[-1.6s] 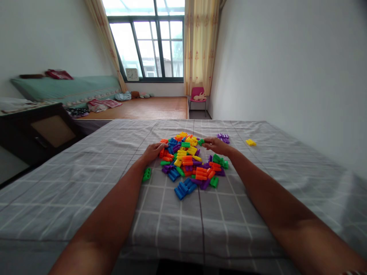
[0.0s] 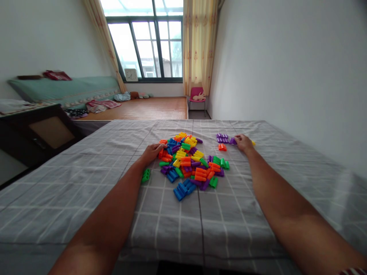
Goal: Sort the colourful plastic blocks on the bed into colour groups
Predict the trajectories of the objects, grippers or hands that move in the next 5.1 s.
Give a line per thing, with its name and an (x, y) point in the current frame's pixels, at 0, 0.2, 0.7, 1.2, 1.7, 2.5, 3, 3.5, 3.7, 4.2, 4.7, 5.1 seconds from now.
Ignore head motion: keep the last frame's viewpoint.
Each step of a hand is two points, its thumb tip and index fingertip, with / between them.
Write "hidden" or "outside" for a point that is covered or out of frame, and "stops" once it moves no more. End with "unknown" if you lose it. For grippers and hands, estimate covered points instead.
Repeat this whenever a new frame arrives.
purple plastic block: (210, 159) (210, 159) (210, 159) (210, 159) (210, 159) (210, 148) (211, 148) (232, 141) stops
orange plastic block: (186, 161) (186, 161) (186, 161) (186, 161) (186, 161) (186, 161) (186, 161) (186, 161) (186, 161) (186, 161) (187, 161) (218, 135)
right hand: (235, 138)/(235, 138) (234, 138)/(234, 138) (235, 141)/(234, 137) (233, 141)/(232, 136) (222, 140)/(220, 137) (209, 148)/(213, 149) (213, 152)/(208, 148) (231, 142)/(230, 139) (231, 144)/(231, 140) (215, 139)/(215, 139) (190, 167)/(186, 158) (215, 139)/(216, 136)

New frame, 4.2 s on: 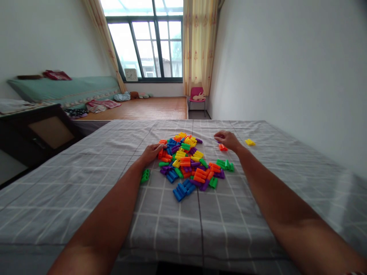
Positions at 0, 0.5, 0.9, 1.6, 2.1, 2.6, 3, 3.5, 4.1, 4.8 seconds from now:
orange plastic block: (185, 162) (187, 161) (218, 135) (231, 152) (224, 143) stops
orange plastic block: (214, 167) (214, 167) (214, 167) (214, 167) (214, 167) (214, 167) (214, 167) (214, 167) (236, 146) (235, 148)
right hand: (215, 139)/(215, 139) (190, 167)/(186, 158) (216, 139)/(216, 136) (230, 156)/(230, 151) (228, 147)/(221, 144) (227, 148)/(220, 145) (227, 147)/(221, 143) (217, 174)/(208, 166) (230, 145)/(235, 147) (238, 153)/(233, 147)

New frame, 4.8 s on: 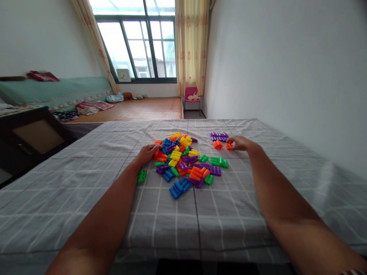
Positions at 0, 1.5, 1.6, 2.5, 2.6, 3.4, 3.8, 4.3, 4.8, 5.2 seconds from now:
yellow plastic block: (175, 155) (251, 128) (251, 130) (251, 141) stops
green plastic block: (186, 150) (186, 150) (186, 150) (186, 150) (186, 150) (192, 147) (194, 145) (229, 135) (243, 145) (252, 153)
right hand: (232, 150)/(227, 145) (247, 130)/(248, 129) unknown

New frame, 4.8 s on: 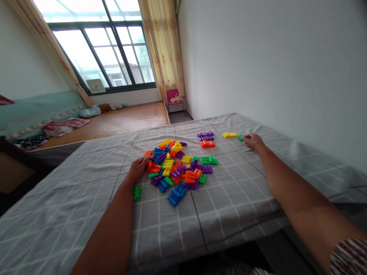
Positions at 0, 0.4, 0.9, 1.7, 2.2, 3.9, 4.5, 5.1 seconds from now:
green plastic block: (227, 141) (237, 146) stops
yellow plastic block: (186, 160) (186, 160) (186, 160) (186, 160) (186, 160) hidden (230, 140) (230, 139)

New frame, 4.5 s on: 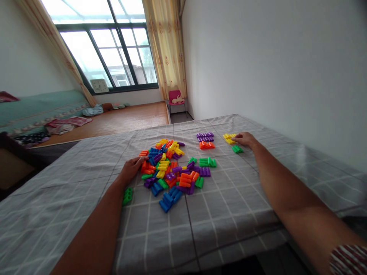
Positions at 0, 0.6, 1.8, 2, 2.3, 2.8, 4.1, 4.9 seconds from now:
yellow plastic block: (179, 151) (179, 151) (239, 136) stops
yellow plastic block: (172, 148) (172, 148) (172, 148) (172, 148) (172, 148) (172, 148) (187, 157) (236, 121)
right hand: (232, 140)/(235, 140) (200, 143)/(200, 144) (241, 134)/(243, 134) (243, 135)/(243, 135) (240, 132)/(241, 131) (181, 149)/(173, 146) (191, 155)/(186, 153) (236, 122)/(238, 121)

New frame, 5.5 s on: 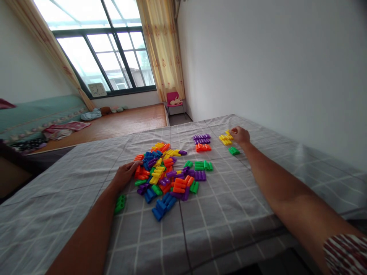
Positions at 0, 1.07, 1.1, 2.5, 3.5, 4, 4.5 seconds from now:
yellow plastic block: (174, 153) (174, 153) (176, 153) (234, 130) (232, 136) stops
right hand: (230, 131)/(233, 131) (178, 154)/(175, 150) (177, 155)/(175, 150) (236, 129)/(239, 129) (235, 128)/(235, 129) (179, 154)/(174, 152) (173, 155)/(173, 152)

